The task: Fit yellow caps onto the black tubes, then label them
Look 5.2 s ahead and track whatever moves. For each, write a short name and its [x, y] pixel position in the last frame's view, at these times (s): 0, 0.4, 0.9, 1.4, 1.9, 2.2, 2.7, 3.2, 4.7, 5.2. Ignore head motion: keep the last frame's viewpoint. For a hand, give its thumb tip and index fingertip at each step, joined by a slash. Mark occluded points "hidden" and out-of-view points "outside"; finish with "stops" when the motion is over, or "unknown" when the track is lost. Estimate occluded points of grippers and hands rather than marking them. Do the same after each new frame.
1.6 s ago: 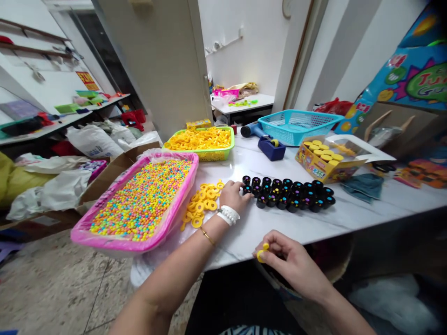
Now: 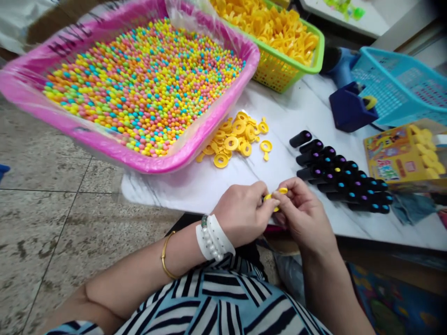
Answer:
black tube: [264, 202] [267, 203] [268, 207] [265, 204] [298, 248] [289, 230] hidden hidden hidden hidden
yellow cap: [273, 201] [273, 203] [273, 206] [273, 205] [307, 250] [294, 229] hidden hidden hidden hidden
black tube: [300, 140] [300, 140] [300, 140] [300, 140] [300, 140] [300, 140] [300, 140] [300, 140] [261, 193] [264, 195]
yellow cap: hidden hidden hidden hidden hidden hidden [252, 167] hidden [273, 196] [275, 197]
left hand: [277, 202]/[266, 207] [279, 215]/[275, 197] [274, 209]/[270, 203] [273, 210]/[267, 203] [259, 214]/[264, 191] [241, 166]/[234, 159] [248, 158]/[246, 160] [266, 149]/[272, 142] [270, 205]/[272, 201] [275, 195]/[273, 194]
right hand: [275, 191]/[281, 193] [283, 192]/[282, 195] [273, 196]/[276, 198] [271, 204]/[277, 200] [292, 245]/[294, 240] [289, 230]/[294, 223] [276, 198]/[271, 189] unknown

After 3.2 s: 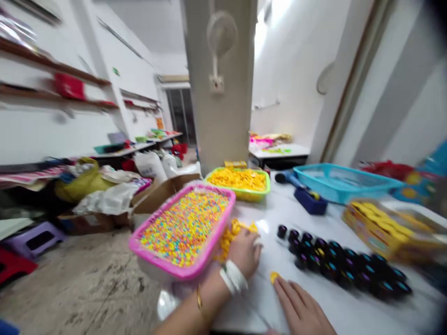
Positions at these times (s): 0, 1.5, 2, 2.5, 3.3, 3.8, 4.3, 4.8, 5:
black tube: [281, 232] [269, 292] [269, 292] [271, 298] hidden hidden hidden hidden hidden
yellow cap: hidden [277, 292] [280, 294] [277, 295] outside hidden hidden hidden hidden
black tube: [301, 262] [301, 262] [301, 262] [301, 262] [301, 262] [308, 261] [254, 289] [262, 294] [263, 295]
yellow cap: hidden [244, 279] [244, 279] [244, 279] [265, 283] [272, 285] [279, 287] [284, 326] [273, 310]
left hand: [260, 248]/[263, 241] [279, 305]/[281, 300] [277, 290]/[278, 291] [285, 305]/[281, 299] [265, 292]/[267, 289] [320, 272]/[304, 255] [257, 295]/[256, 279] [266, 306]/[261, 289] [267, 305]/[264, 291]

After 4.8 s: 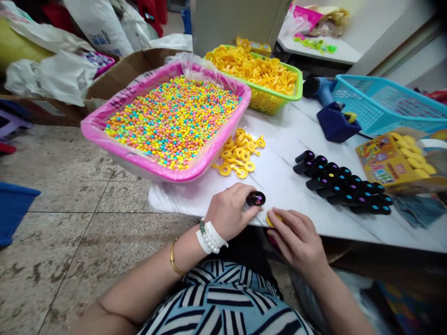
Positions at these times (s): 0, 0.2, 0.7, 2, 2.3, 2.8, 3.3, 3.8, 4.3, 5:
black tube: [256, 199] [257, 199] [254, 201] [257, 200] [257, 199] [257, 200] [300, 255] hidden hidden hidden
yellow cap: [271, 221] [269, 213] [262, 201] [263, 200] [263, 198] [262, 198] [298, 249] hidden hidden hidden
black tube: [302, 167] [302, 167] [302, 167] [302, 167] [302, 167] [302, 167] [302, 167] [302, 167] [304, 164] [270, 196]
yellow cap: hidden hidden hidden hidden [225, 167] [225, 167] [225, 167] [258, 203] [317, 217] [293, 196]
left hand: [259, 208]/[257, 196] [261, 208]/[259, 197] [261, 208]/[260, 198] [260, 193]/[259, 201] [269, 211]/[267, 199] [263, 204]/[260, 200] [241, 200]/[244, 178] [263, 205]/[260, 190] [319, 174]/[306, 168] [282, 203]/[283, 193]
right hand: [272, 233]/[270, 212] [274, 218]/[264, 201] [262, 196]/[258, 193] [260, 192]/[261, 196] [272, 196]/[272, 195] [257, 193]/[259, 190] [290, 249]/[293, 245] [300, 249]/[296, 241] [320, 217]/[305, 211] [297, 192]/[289, 187]

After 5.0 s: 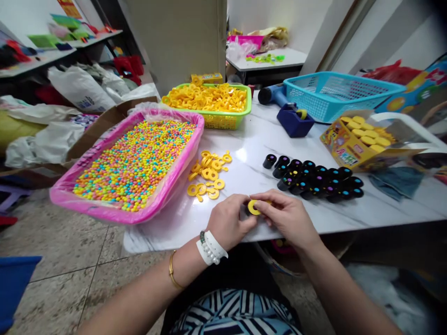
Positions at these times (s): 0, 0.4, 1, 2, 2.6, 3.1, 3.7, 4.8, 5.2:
black tube: [247, 208] [250, 207] [254, 208] [253, 210] [306, 245] hidden hidden hidden hidden
yellow cap: [254, 207] [254, 205] [255, 206] [252, 208] [303, 240] hidden hidden hidden hidden
black tube: [270, 161] [270, 161] [270, 161] [270, 161] [270, 161] [270, 161] [269, 160] [250, 206] [245, 206]
yellow cap: hidden hidden hidden [211, 194] [215, 194] [289, 233] [245, 291] [255, 207] [252, 207]
left hand: [253, 215]/[252, 204] [259, 212]/[259, 209] [253, 202]/[260, 201] [259, 216]/[257, 211] [216, 202]/[215, 201] [290, 225]/[283, 235] [268, 166]/[267, 156] [257, 206]/[252, 209] [251, 218]/[255, 206]
right hand: [257, 202]/[253, 198] [252, 202]/[257, 202] [255, 204]/[260, 205] [247, 207]/[249, 201] [298, 240]/[304, 243] [291, 232]/[285, 222] [240, 300]/[238, 292] [246, 200]/[253, 200] [252, 201]/[261, 202]

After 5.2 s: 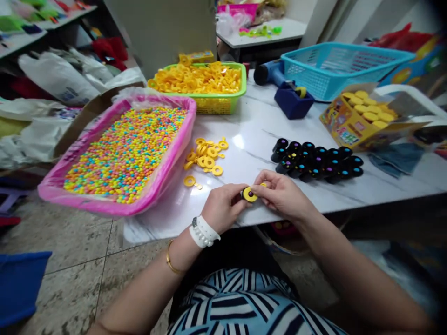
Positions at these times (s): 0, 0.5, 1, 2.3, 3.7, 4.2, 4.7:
left hand: [249, 205]/[253, 194] [252, 194]/[252, 200] [248, 189]/[249, 201] [253, 206]/[248, 201] [174, 151]/[179, 129] [292, 285]/[265, 249] [278, 168]/[265, 173]
right hand: [249, 188]/[258, 190] [245, 192]/[257, 191] [247, 191]/[258, 193] [246, 198]/[256, 197] unknown

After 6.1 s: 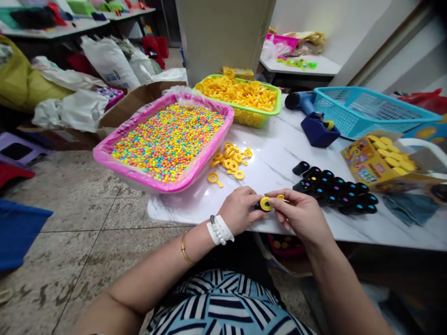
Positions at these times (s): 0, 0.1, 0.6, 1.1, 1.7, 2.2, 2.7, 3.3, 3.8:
black tube: [258, 205] [257, 204] [259, 204] [258, 207] [260, 206] [258, 210] [263, 183] [266, 168] [266, 168]
yellow cap: [266, 204] [265, 202] [265, 204] [265, 203] [264, 203] [263, 209] [266, 179] [270, 163] [270, 163]
black tube: [301, 168] [301, 168] [301, 168] [301, 168] [301, 168] [301, 168] [301, 168] [297, 166] [231, 208]
left hand: [267, 214]/[267, 202] [267, 214]/[266, 203] [269, 215]/[264, 208] [269, 209]/[266, 199] [269, 214]/[264, 210] [271, 216]/[260, 210] [260, 217]/[257, 188] [245, 192]/[241, 182] [235, 215]/[237, 204]
right hand: [267, 198]/[265, 197] [270, 198]/[268, 198] [266, 198]/[267, 198] [265, 197]/[272, 203] [262, 205]/[270, 206] [261, 205]/[266, 205] [258, 181]/[263, 176] [304, 166]/[307, 162] [235, 201]/[232, 190]

